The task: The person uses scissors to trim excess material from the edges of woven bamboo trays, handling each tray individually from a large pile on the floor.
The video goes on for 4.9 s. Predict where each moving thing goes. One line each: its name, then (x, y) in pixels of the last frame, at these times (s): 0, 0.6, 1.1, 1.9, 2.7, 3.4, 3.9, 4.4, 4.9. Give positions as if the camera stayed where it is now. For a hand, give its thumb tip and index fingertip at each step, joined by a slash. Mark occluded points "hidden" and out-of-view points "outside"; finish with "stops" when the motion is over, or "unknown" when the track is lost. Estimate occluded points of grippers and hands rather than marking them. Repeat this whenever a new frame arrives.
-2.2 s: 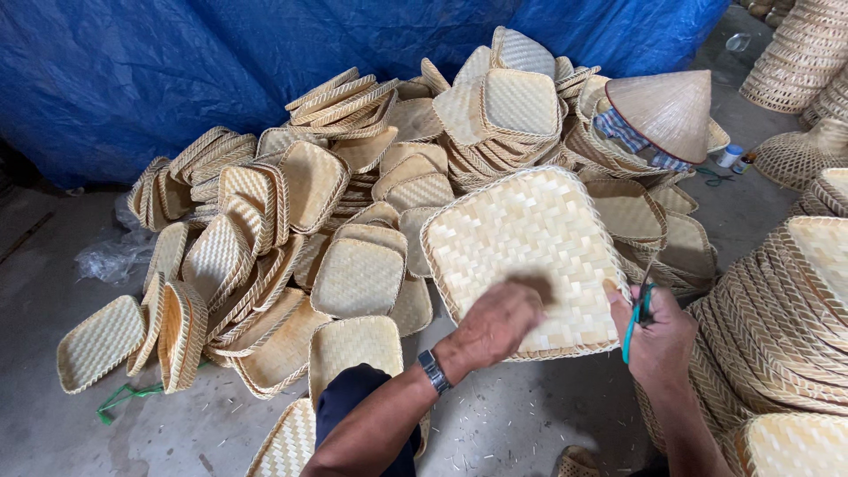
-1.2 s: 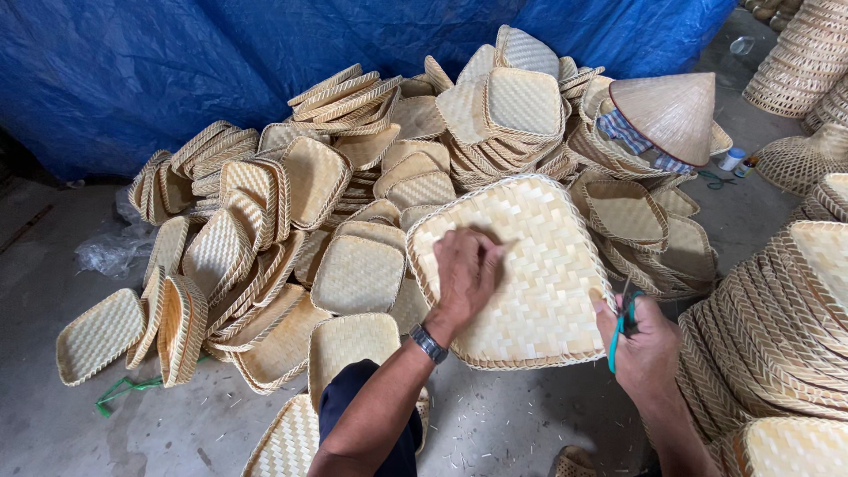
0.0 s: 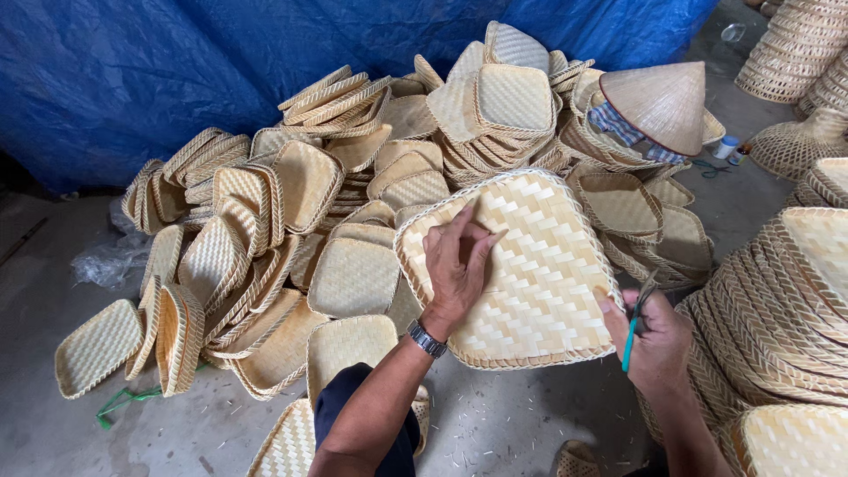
square woven bamboo tray: (510, 270) (523, 256) (538, 268) (530, 235) (532, 238) (569, 227) (543, 231) (513, 189) (518, 187)
green-handled scissors: (635, 317) (645, 310) (670, 309) (581, 259) (651, 295) (683, 275) (681, 259) (498, 330) (490, 328)
left hand: (499, 240)/(471, 203) (499, 258)/(497, 244) (438, 223)/(397, 177) (469, 254)/(472, 235) (444, 227)/(444, 243) (462, 238)/(467, 227) (425, 215)/(449, 202) (404, 223)/(419, 205) (408, 226)/(420, 208)
right hand: (604, 302)/(618, 301) (617, 290)/(631, 297) (637, 293)/(650, 295) (559, 272)/(607, 268) (627, 284)/(647, 276) (651, 262)/(659, 276) (645, 259)/(680, 277) (474, 343)/(518, 353) (468, 338)/(511, 346)

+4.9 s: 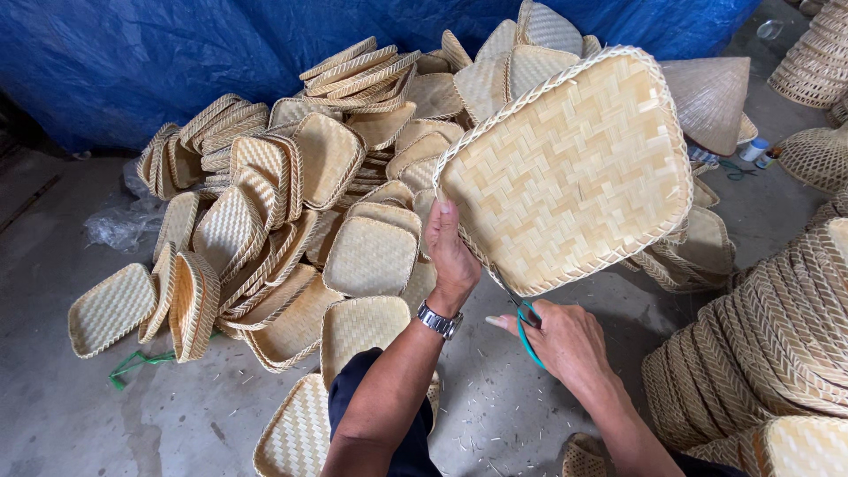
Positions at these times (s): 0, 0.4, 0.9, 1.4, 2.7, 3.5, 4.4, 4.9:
square woven bamboo tray: (566, 170) (565, 175) (550, 185) (550, 201) (552, 259) (540, 256) (535, 234) (537, 238)
green-handled scissors: (522, 313) (519, 302) (609, 259) (563, 294) (617, 299) (617, 280) (585, 278) (586, 269)
left hand: (446, 204)/(459, 186) (450, 205)/(461, 183) (439, 197)/(455, 183) (455, 204)/(466, 188) (497, 195)/(502, 171) (491, 191)/(495, 165) (453, 186)/(460, 178) (457, 183)/(463, 175)
right hand: (500, 321)/(542, 333) (504, 316)/(544, 319) (580, 273)/(628, 277) (552, 286)/(586, 299) (594, 313)/(635, 317) (587, 283)/(613, 301) (580, 305)/(617, 289) (591, 285)/(616, 278)

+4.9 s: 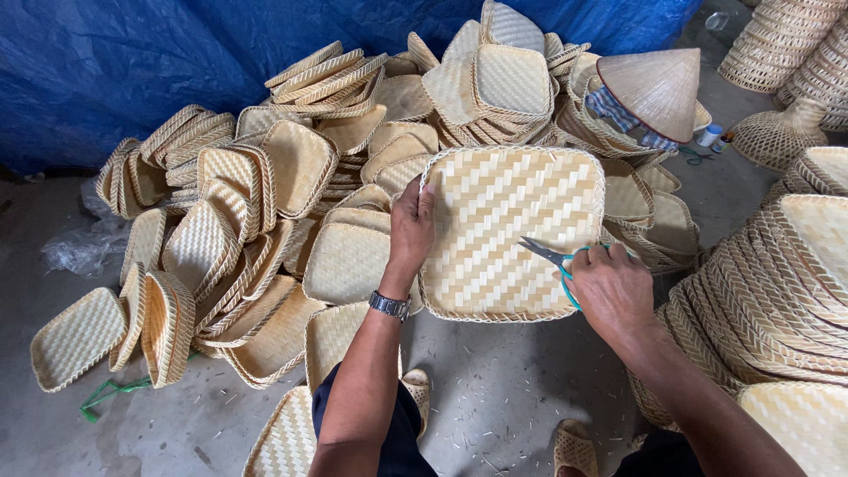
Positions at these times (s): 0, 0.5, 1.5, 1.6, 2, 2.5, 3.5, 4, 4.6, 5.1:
square woven bamboo tray: (510, 233) (512, 237) (519, 268) (529, 269) (556, 189) (495, 144) (496, 137) (507, 132) (500, 130) (495, 135)
green-handled scissors: (559, 260) (557, 274) (634, 230) (643, 234) (635, 275) (615, 272) (578, 226) (580, 225) (575, 246) (659, 217)
left hand: (429, 185)/(434, 177) (432, 187)/(437, 179) (455, 194)/(438, 168) (462, 202)/(438, 173) (568, 298)/(572, 291) (489, 232)/(496, 226) (489, 240)/(493, 240) (486, 236)/(486, 253) (476, 229)/(470, 263) (468, 225)/(481, 218)
right hand: (565, 275)/(588, 267) (556, 288)/(578, 283) (608, 233)/(620, 237) (620, 232)/(627, 242) (630, 245)/(626, 254) (596, 279)/(625, 278) (604, 240)/(609, 230) (611, 236)/(616, 232) (593, 250)/(605, 246) (636, 206)/(628, 213)

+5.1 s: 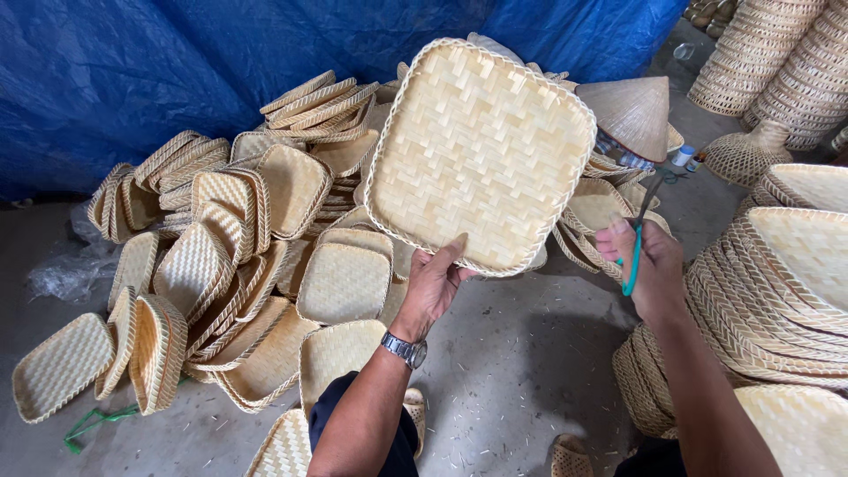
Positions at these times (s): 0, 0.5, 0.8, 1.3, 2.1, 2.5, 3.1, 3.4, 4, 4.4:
square woven bamboo tray: (480, 156) (521, 181) (526, 165) (451, 148) (460, 149) (458, 152) (476, 169) (520, 194) (548, 195) (535, 229)
green-handled scissors: (636, 232) (667, 196) (646, 233) (561, 265) (541, 250) (539, 252) (596, 237) (646, 225) (657, 263) (653, 285)
left hand: (457, 243)/(468, 235) (455, 245)/(461, 236) (445, 265)/(479, 232) (436, 238)/(437, 220) (445, 241)/(453, 240) (444, 242)/(452, 238) (438, 242)/(445, 229) (440, 241)/(456, 227) (433, 237)/(454, 228) (416, 222)/(431, 200)
right hand: (614, 222)/(608, 229) (630, 200)/(638, 199) (614, 219)/(610, 218) (553, 277)/(582, 268) (568, 260)/(570, 249) (568, 260)/(568, 251) (564, 245)/(604, 230) (615, 217)/(630, 234) (631, 255)/(641, 280) (628, 270)/(630, 281)

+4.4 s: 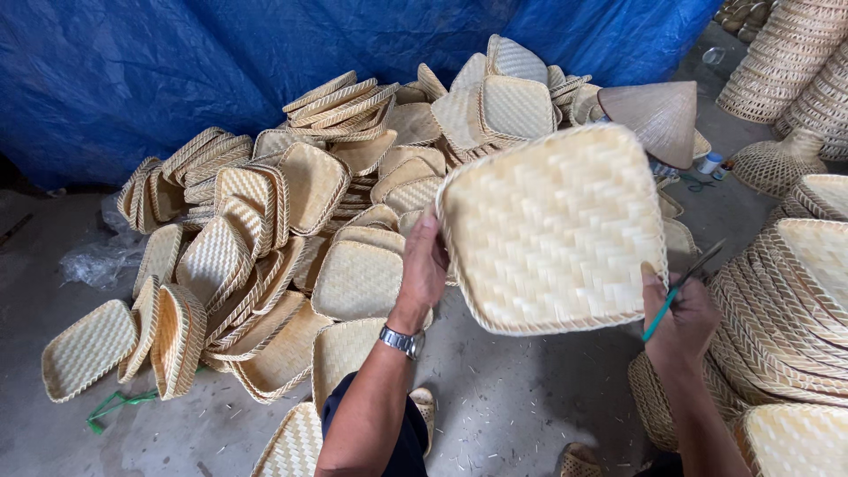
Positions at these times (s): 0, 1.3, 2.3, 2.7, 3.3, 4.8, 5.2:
square woven bamboo tray: (554, 229) (551, 346) (572, 280) (563, 280) (540, 249) (647, 234) (649, 240)
green-handled scissors: (674, 290) (668, 324) (514, 330) (522, 325) (553, 361) (789, 330) (789, 338)
left hand: (433, 218)/(449, 197) (482, 237)/(499, 232) (491, 250)/(504, 241) (506, 259)/(516, 248) (441, 227)/(457, 219) (490, 275)/(485, 220) (493, 265)/(489, 227)
right hand: (649, 274)/(651, 286) (640, 323)/(662, 315) (494, 324)/(506, 355) (499, 321)/(515, 353) (525, 371)/(537, 357) (783, 310)/(761, 304) (786, 320)/(764, 316)

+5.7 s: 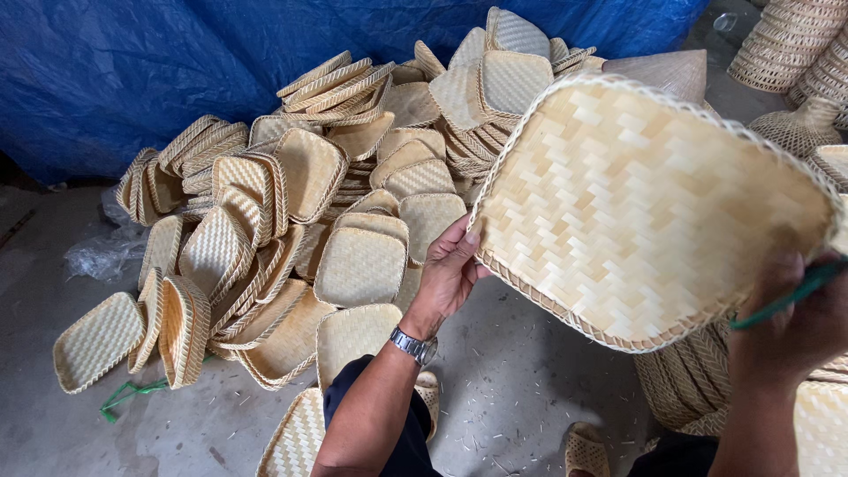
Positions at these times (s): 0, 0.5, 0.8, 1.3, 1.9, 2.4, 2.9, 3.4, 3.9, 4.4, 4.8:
square woven bamboo tray: (649, 212) (621, 198) (608, 195) (594, 185) (569, 156) (554, 148) (527, 144) (591, 153) (586, 163) (607, 160) (566, 166)
green-handled scissors: (803, 288) (553, 290) (542, 282) (536, 278) (545, 281) (522, 276) (569, 262) (696, 229) (705, 241) (721, 255) (693, 249)
left hand: (473, 234)/(485, 211) (482, 239)/(491, 220) (484, 240)/(491, 221) (476, 235)/(480, 216) (466, 228)/(466, 205) (478, 236)/(471, 207) (452, 227)/(449, 203) (474, 233)/(468, 201) (488, 239)/(487, 210) (492, 247)/(478, 215) (489, 258)/(497, 212)
right hand: (781, 268)/(778, 274) (559, 306)/(583, 295) (549, 299)/(573, 288) (564, 287)/(567, 285) (528, 296)/(578, 293) (507, 289)/(546, 290) (541, 274)/(584, 266) (662, 218)/(670, 248) (674, 230)/(687, 244) (694, 239)/(713, 254) (662, 233)/(688, 240)

